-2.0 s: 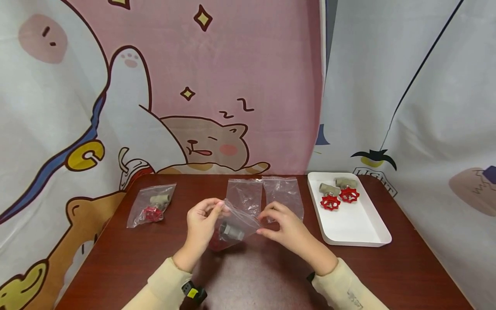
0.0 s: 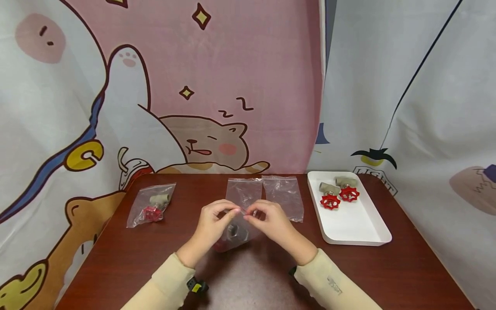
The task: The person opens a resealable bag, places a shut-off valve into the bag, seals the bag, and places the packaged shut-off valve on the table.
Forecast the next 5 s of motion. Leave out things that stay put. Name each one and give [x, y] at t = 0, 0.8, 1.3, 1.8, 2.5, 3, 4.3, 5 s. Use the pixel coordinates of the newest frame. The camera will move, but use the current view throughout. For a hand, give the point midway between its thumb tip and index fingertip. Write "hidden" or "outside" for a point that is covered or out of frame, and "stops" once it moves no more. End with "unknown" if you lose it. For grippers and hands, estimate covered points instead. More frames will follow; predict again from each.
left hand: [245, 211] [244, 213] [242, 210] [239, 208] [238, 208] [237, 208] [235, 206] [233, 205]
right hand: [250, 217] [247, 217] [249, 218] [253, 221] [255, 222] [259, 225] [265, 228] [269, 231]

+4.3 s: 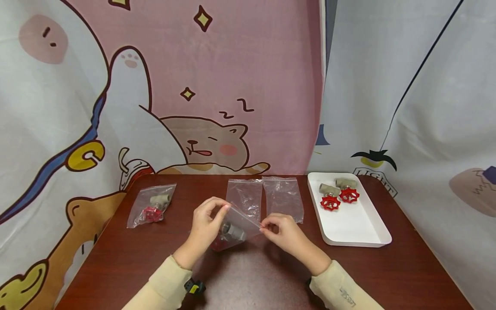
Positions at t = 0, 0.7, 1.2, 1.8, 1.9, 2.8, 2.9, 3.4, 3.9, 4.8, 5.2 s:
gray shut-off valve with red handwheel: [228, 234] [228, 235] [228, 234] [230, 234] [230, 234] [228, 235] [227, 235] [228, 234] [218, 221] [204, 208] [210, 204]
clear resealable bag: [233, 229] [233, 229] [233, 229] [233, 227] [233, 227] [234, 229] [234, 228] [233, 227] [222, 213] [204, 201] [210, 199]
left hand: [235, 206] [233, 206] [234, 206] [231, 204] [231, 204] [233, 205] [232, 205] [232, 203] [217, 188] [204, 173] [209, 178]
right hand: [265, 229] [269, 232] [270, 232] [269, 231] [268, 231] [316, 213] [334, 209] [390, 223] [394, 226] stops

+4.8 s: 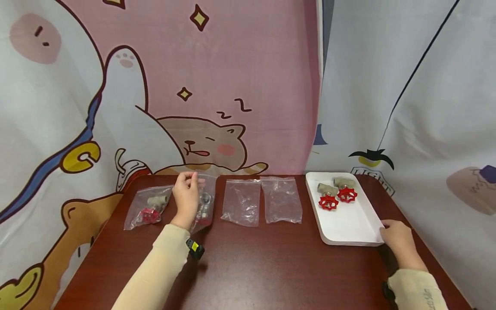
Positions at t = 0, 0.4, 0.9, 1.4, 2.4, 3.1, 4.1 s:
left hand: [201, 174] [207, 179] [210, 183] [207, 202] [198, 203] [187, 200] [236, 195]

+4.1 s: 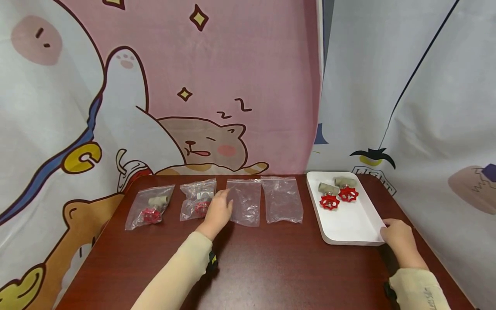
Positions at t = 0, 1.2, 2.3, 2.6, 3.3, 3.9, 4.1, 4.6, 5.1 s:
clear resealable bag: [243, 202] [245, 210] [233, 204] [234, 206] [237, 214] [238, 222] [237, 223] [238, 225] [230, 229]
left hand: [236, 195] [234, 200] [224, 193] [225, 195] [231, 203] [232, 209] [231, 209] [232, 203] [255, 223]

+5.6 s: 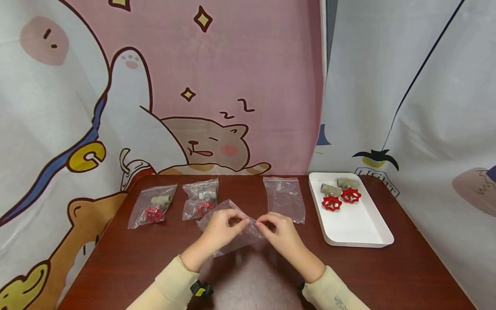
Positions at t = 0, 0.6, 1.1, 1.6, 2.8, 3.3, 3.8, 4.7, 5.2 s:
clear resealable bag: [233, 228] [234, 229] [235, 228] [234, 238] [231, 232] [241, 222] [238, 223] [235, 226] [235, 228]
left hand: [254, 222] [248, 227] [250, 220] [243, 206] [250, 211] [241, 205] [234, 203] [232, 206] [232, 207]
right hand: [261, 224] [267, 221] [268, 220] [265, 222] [251, 230] [267, 211] [305, 182] [346, 190] [341, 194]

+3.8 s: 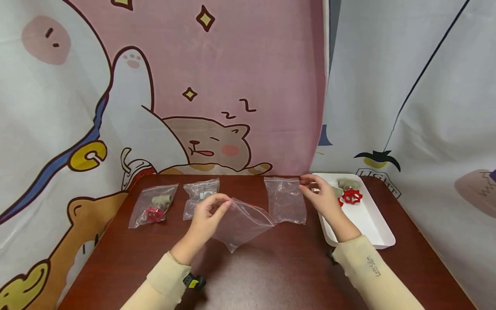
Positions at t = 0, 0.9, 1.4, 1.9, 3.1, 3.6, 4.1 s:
beige shut-off valve with red handwheel: [338, 197] [338, 197] [332, 197] [330, 195] [326, 186] [315, 185] [301, 191]
right hand: [307, 182] [347, 191] [342, 195] [336, 195] [331, 185] [319, 185] [305, 191]

